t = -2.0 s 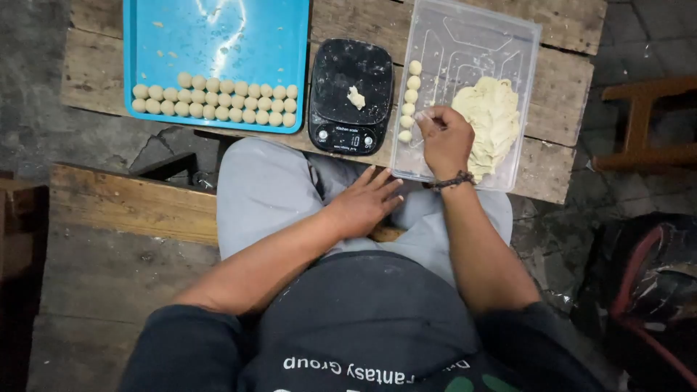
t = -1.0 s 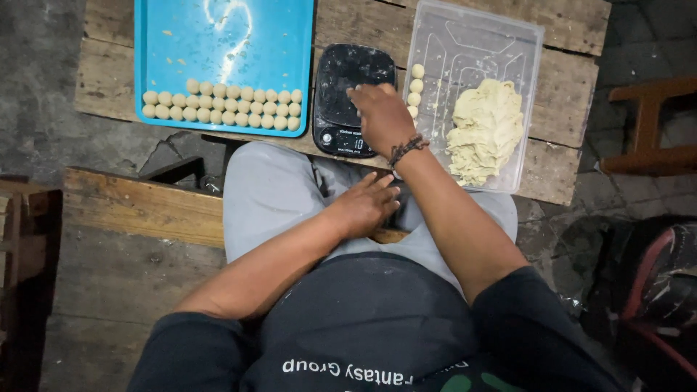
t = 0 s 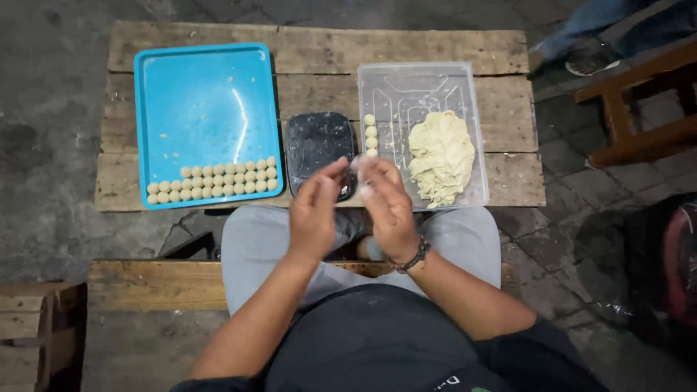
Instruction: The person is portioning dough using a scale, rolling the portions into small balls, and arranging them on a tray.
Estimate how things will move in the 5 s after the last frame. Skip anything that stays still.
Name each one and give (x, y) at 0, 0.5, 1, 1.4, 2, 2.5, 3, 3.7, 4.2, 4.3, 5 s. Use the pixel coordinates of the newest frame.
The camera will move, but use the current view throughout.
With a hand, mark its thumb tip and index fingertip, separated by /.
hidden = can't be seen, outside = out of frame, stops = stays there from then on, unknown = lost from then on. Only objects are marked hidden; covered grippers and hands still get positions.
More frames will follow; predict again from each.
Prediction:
left hand: (329, 178)/(341, 163) (422, 288)/(421, 202) (389, 237)/(370, 153) (426, 281)/(425, 197) (419, 266)/(412, 192) (386, 236)/(374, 156) (425, 269)/(423, 196) (408, 237)/(398, 171) (368, 210)/(342, 143) (363, 215)/(343, 151) (204, 162)/(192, 157)
right hand: (366, 189)/(356, 167) (415, 188)/(371, 155) (434, 174)/(379, 137) (436, 179)/(380, 140) (402, 187)/(355, 164) (395, 193)/(348, 169) (412, 162)/(361, 140) (389, 184)/(332, 174) (352, 206)/(321, 191) (343, 210)/(322, 191) (392, 171)/(372, 166)

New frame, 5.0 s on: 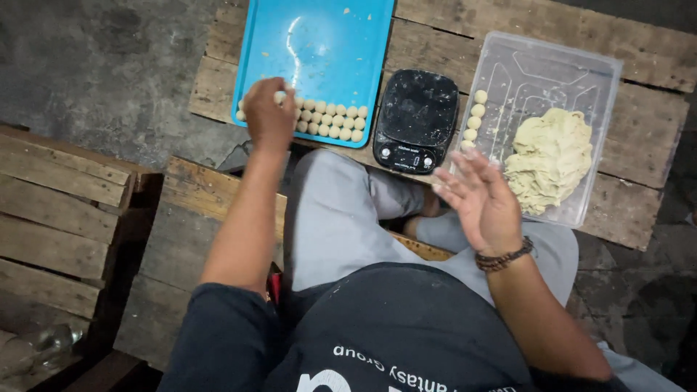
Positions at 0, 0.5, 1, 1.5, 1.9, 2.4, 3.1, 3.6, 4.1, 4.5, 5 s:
small pale dough portion: (280, 98) (272, 96) (266, 95) stops
small pale dough portion: hidden hidden hidden hidden hidden (566, 194) (532, 207) (441, 133) (420, 118) stops
left hand: (295, 94)/(286, 86) (267, 101)/(265, 107) (344, 120)/(340, 106) (433, 227)/(438, 215) (429, 233)/(452, 211) (425, 230)/(451, 210) (424, 232)/(450, 209) (424, 236)/(449, 212) stops
right hand: (494, 163)/(471, 150) (598, 191)/(590, 183) (538, 190)/(564, 171) (557, 189)/(559, 180) (541, 184)/(555, 178) (563, 201)/(569, 183) (524, 215)/(531, 204) (445, 139)/(443, 124) (426, 128)/(424, 116) stops

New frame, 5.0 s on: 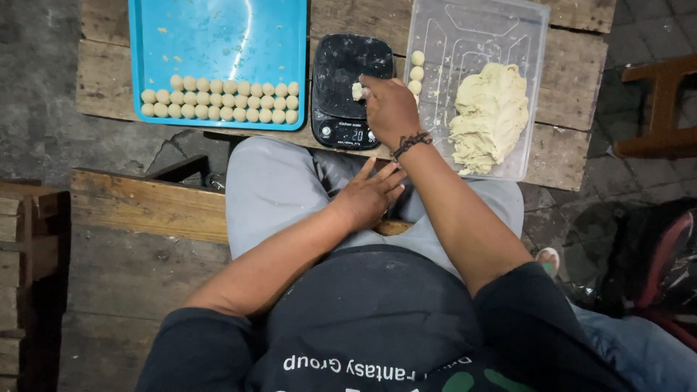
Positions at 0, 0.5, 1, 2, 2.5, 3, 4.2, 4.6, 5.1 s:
left hand: (381, 211)/(400, 187) (383, 207)/(403, 187) (386, 205)/(401, 187) (384, 211)/(401, 188) (391, 176)/(388, 166) (364, 125)/(383, 117) (460, 239)/(478, 149) (469, 261)/(492, 159) (457, 223)/(457, 109)
right hand: (369, 96)/(362, 85) (470, 131)/(481, 119) (487, 157)/(497, 151) (361, 90)/(357, 81) (375, 97)/(377, 86) (369, 170)/(361, 165) (489, 140)/(441, 89) (467, 155)/(396, 130) (474, 134)/(404, 119)

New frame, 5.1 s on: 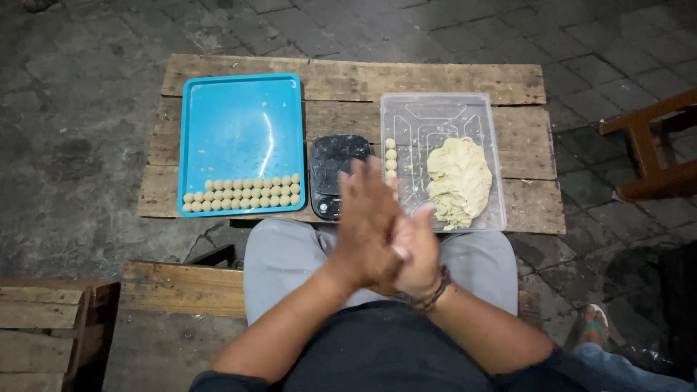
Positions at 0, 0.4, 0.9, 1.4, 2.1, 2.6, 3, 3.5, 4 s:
small pale dough portion: hidden hidden hidden hidden hidden hidden (371, 213) (223, 181) hidden
left hand: (412, 257)/(392, 173) (439, 295)/(436, 213) (407, 248)/(384, 173) (422, 257)/(413, 195) (393, 231)/(372, 166) (420, 260)/(411, 194) (386, 217)/(379, 197) (236, 175)/(231, 172) (170, 198)/(175, 195)
right hand: (422, 190)/(367, 187) (436, 188)/(379, 160) (427, 198)/(361, 189) (437, 193)/(375, 174) (409, 184)/(369, 177) (386, 189)/(346, 195) (385, 192)/(361, 188) (408, 192)/(393, 184) (498, 185)/(491, 181)

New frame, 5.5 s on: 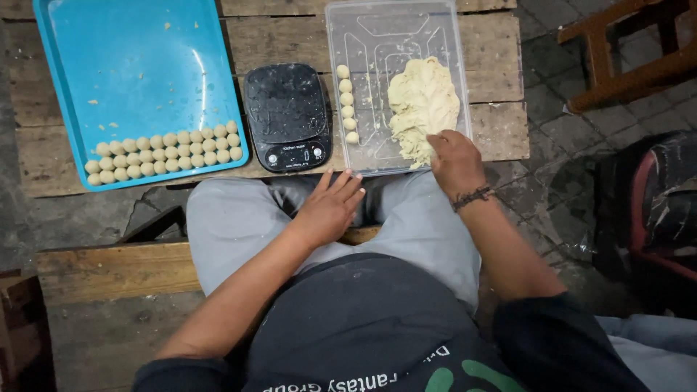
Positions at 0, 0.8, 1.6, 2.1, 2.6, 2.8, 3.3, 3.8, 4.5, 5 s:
small pale dough portion: hidden (436, 144) (336, 126) (288, 115) (290, 114) (290, 114) (290, 114) (290, 114) (290, 114) (301, 120)
left hand: (355, 215)/(363, 192) (349, 216)/(360, 192) (354, 219)/(362, 193) (355, 219)/(364, 194) (353, 219)/(364, 195) (353, 216)/(363, 195) (353, 213)/(362, 195) (353, 213)/(361, 195) (354, 219)/(364, 197) (293, 160)/(290, 149)
right hand: (434, 156)/(430, 138) (430, 147)/(436, 137) (347, 133)/(335, 119) (296, 117)/(293, 112) (322, 114)/(311, 101) (375, 120)/(374, 105) (435, 128)/(436, 115) (435, 131)/(437, 124) (313, 126)/(306, 119) (300, 126)/(303, 105)

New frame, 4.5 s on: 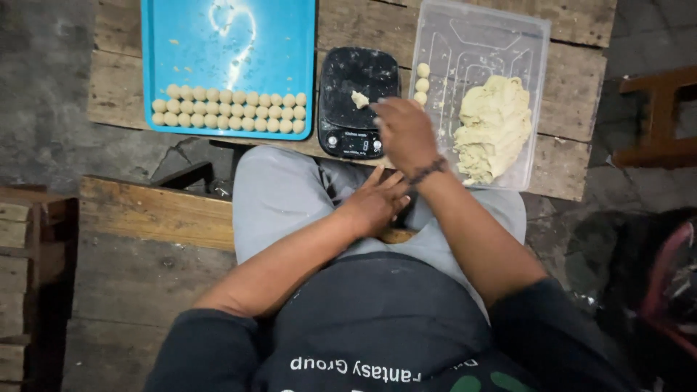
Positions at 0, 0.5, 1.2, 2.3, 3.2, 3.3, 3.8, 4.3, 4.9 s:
small pale dough portion: (359, 99) (375, 109) hidden hidden hidden hidden hidden hidden hidden
left hand: (393, 218)/(408, 199) (362, 146)/(361, 135) (393, 139)/(404, 109) (464, 242)/(476, 154) (493, 151)/(408, 104) (457, 214)/(463, 133) (446, 203)/(444, 136) (440, 205)/(435, 123) (433, 189)/(428, 105)
right hand: (381, 117)/(377, 108) (374, 115)/(382, 94) (415, 156)/(406, 122) (454, 147)/(404, 106) (460, 163)/(386, 152) (460, 160)/(387, 136) (475, 168)/(442, 118) (445, 148)/(395, 109) (462, 163)/(403, 111)

